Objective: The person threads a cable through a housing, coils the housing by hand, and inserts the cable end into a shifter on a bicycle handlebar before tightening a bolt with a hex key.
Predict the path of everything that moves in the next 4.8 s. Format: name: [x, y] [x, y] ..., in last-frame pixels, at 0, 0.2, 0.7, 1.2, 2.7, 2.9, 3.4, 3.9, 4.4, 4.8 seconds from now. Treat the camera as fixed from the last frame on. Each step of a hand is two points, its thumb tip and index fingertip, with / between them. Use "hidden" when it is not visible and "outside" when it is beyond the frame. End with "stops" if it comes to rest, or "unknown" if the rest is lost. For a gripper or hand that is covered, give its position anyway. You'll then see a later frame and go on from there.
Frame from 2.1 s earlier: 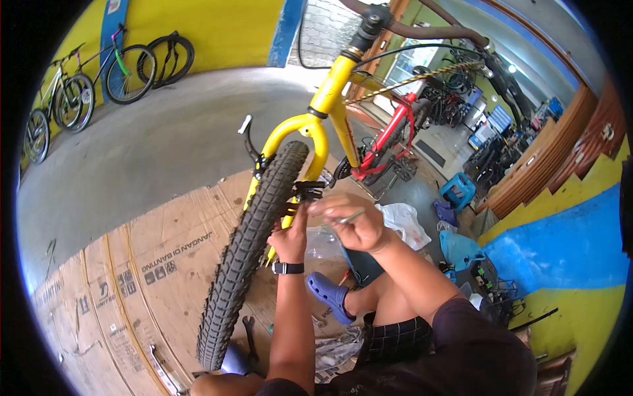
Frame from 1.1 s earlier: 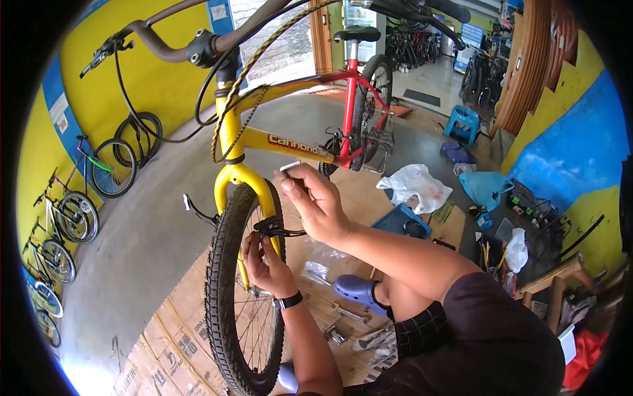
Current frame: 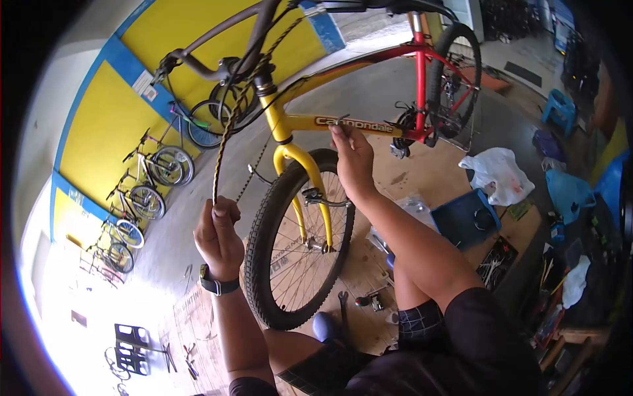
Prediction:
gold and black braided cable housing with inner cable: [216, 188] [207, 191] [263, 130] [289, 194] [202, 207] [182, 223] [248, 156] stops
silver hex key: [340, 121] [329, 123] [327, 113] hidden [356, 51] [328, 57] [356, 41] [355, 34] [348, 26] [350, 30]
left hand: [214, 204]/[231, 213] [208, 201]/[227, 216] [244, 126]/[263, 131] [291, 239]/[301, 219] [202, 278]/[221, 274] [173, 299]/[192, 300] [231, 216]/[189, 165] outside [323, 2]/outside [327, 2]/outside
right hand: [335, 129]/[330, 131] [325, 133]/[319, 135] [305, 99]/[309, 115] [335, 66]/[332, 59] [343, 60]/[349, 53] [317, 69]/[323, 65] [319, 22]/[312, 19] [310, 15]/[307, 15] [306, 17]/[306, 15] [300, 20]/[300, 16]

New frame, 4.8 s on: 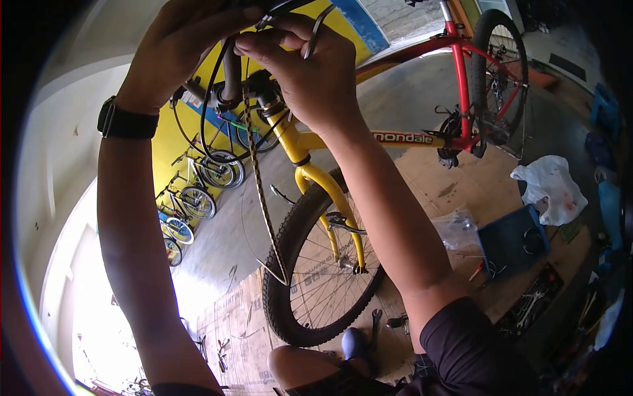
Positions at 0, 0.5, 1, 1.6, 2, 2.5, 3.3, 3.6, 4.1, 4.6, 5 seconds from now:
gold and black braided cable housing with inner cable: [261, 198] [308, 190] [281, 191] [296, 194] [279, 199] [260, 202] [264, 204] [263, 205] [268, 203] [227, 232] [226, 244]
silver hex key: [315, 32] [312, 39] [319, 45] [323, 43] [320, 44] [336, 28] [344, 37] [341, 37] [338, 37] [331, 36] [392, 28]
small silver barrel adjuster: [263, 22] [265, 22] [265, 22] [266, 34] [269, 39] [278, 45] [278, 41] [274, 43] [270, 46] [283, 50] hidden
left hand: [259, 8]/outside [267, 8]/outside [253, 15]/outside [278, 87]/[230, 44] [261, 89]/[239, 44] [238, 46]/[267, 65] [242, 49]/[271, 64] [241, 48]/[269, 66] [245, 64]/[267, 69] [250, 55]/[253, 45] [255, 65]/[258, 48]
right hand: [238, 42]/[248, 33] [260, 37]/[244, 27] [243, 49]/[247, 41] [252, 48]/[255, 43] [254, 59]/[252, 57] [266, 66]/[272, 55] [288, 43]/[276, 39] [285, 42]/[271, 38] [276, 52]/[269, 46] [287, 43]/[283, 44] [369, 10]/[369, 13]

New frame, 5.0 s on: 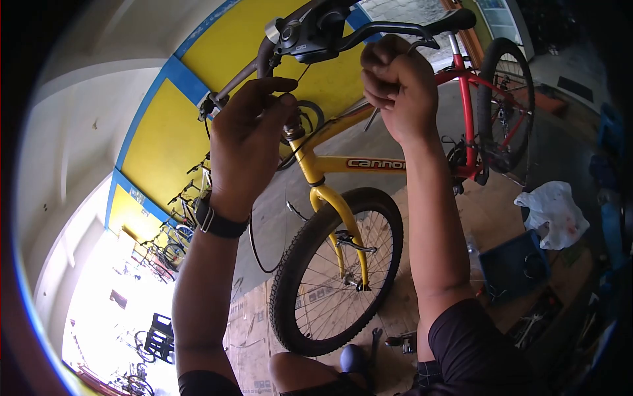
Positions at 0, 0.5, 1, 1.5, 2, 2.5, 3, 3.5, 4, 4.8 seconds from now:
gold and black braided cable housing with inner cable: [252, 243] [258, 247] [256, 256] [250, 253] [231, 275] [196, 332] [195, 373] [194, 382] [173, 371] [167, 369]
silver hex key: [394, 79] [387, 109] [411, 96] [407, 96] [444, 165] [366, 175] [343, 179] hidden hidden hidden
black brake lever: [391, 27] [375, 14] [374, 13] [364, 22] [393, 19] [393, 19] [393, 19] [393, 19] hidden hidden
left hand: [288, 103]/[290, 88] [307, 95]/[306, 79] [307, 87]/[302, 71] [313, 77]/[312, 71] [172, 133]/[173, 99] [76, 232]/[58, 195] [66, 302]/[48, 283] [82, 305]/[66, 285] [53, 280]/[59, 280] unknown
right hand: [377, 63]/[377, 67] outside/[380, 19] outside/[393, 7] outside/[394, 13] [360, 83]/[366, 70] [265, 273]/[244, 235] [291, 203]/[302, 198] [214, 310]/[218, 288] [221, 375]/[227, 365] [222, 316]/[231, 297]

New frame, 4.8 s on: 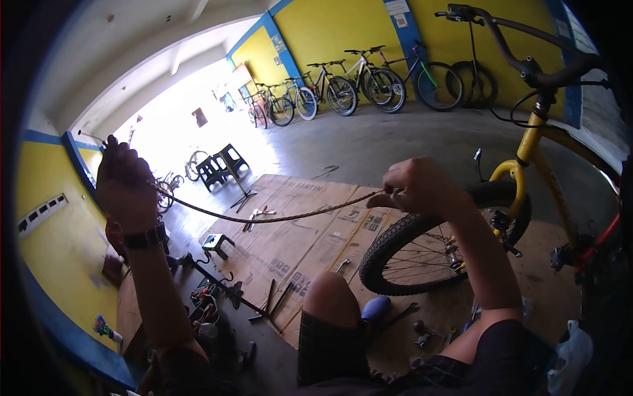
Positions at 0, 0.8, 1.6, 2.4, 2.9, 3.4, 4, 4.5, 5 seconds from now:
gold and black braided cable housing with inner cable: [262, 221] [236, 196] [334, 161] [370, 142] [363, 148] [363, 145] [381, 143] [383, 160] [385, 168]
silver hex key: hidden [358, 234] [389, 210] [409, 195] [403, 193] [399, 196] [430, 170] [422, 169] [416, 190]
left hand: [108, 149]/[115, 153] [90, 133]/[102, 105] [305, 147]/[328, 144] [325, 138]/[353, 116] [342, 142]/[354, 118] [337, 143]/[322, 120] [350, 143]/[355, 136] [352, 155]/[361, 169] [355, 151]/[367, 163]
right hand: [376, 203]/[396, 191] [327, 236]/[341, 222] [348, 190]/[357, 198] [365, 191]/[366, 203] [362, 197]/[359, 199] [364, 191]/[373, 189] [398, 181]/[425, 175] [397, 183]/[401, 133] [397, 173]/[401, 167]

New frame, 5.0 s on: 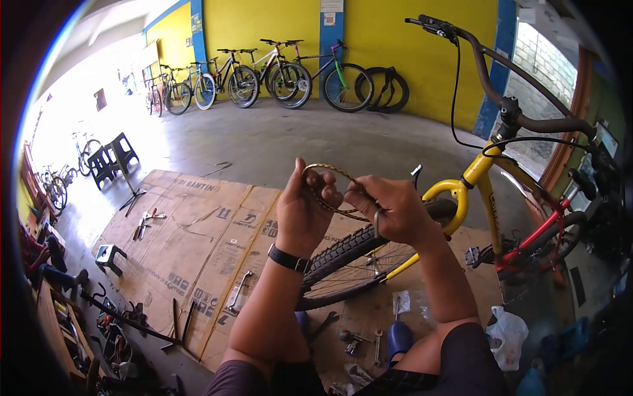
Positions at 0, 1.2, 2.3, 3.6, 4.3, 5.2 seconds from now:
gold and black braided cable housing with inner cable: [334, 190] [308, 167] [321, 183] [327, 202] [327, 205] [341, 203]
silver hex key: [377, 222] [364, 183] [357, 182] [363, 217] [337, 207] [373, 203]
left hand: [290, 162]/[308, 180] [267, 171]/[284, 200] [270, 164]/[290, 200] [290, 165]/[314, 176] [292, 171]/[320, 189] [307, 169]/[327, 192]
right hand: [352, 199]/[358, 190] [341, 176]/[343, 182] [356, 172]/[360, 173] [356, 207]/[352, 202] [338, 201]/[335, 193] [351, 198]/[353, 192]

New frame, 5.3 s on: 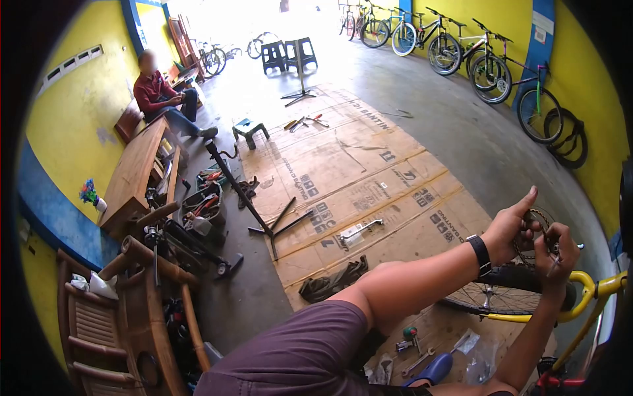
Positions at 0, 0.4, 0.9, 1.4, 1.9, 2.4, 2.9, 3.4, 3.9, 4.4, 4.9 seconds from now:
gold and black braided cable housing with inner cable: [536, 236] [531, 236] [540, 234] [537, 232] [552, 238] [550, 250] [547, 251] [573, 235] [582, 227] [568, 219] [550, 217]
silver hex key: [554, 253] [553, 253] [561, 261] [555, 244] [563, 253] [565, 260] [558, 259] [574, 252] [585, 245] [590, 240] [573, 236]
left hand: [531, 185]/[530, 216] [533, 191]/[527, 216] [536, 191]/[524, 222] [532, 189]/[524, 216] [545, 213]/[542, 200] [542, 225]/[539, 217] [519, 195]/[522, 193] [517, 184]/[516, 150] [531, 215]/[534, 210] [531, 212]/[531, 208] [546, 217]/[552, 207]
right hand: [544, 234]/[550, 233] [540, 234]/[545, 236] [551, 231]/[553, 216] [551, 220]/[550, 214] [562, 229]/[562, 218] [564, 244]/[563, 225] [553, 252]/[554, 230] [583, 231]/[584, 221] [593, 222]/[594, 216] [589, 216]/[577, 208] [568, 211]/[556, 210]

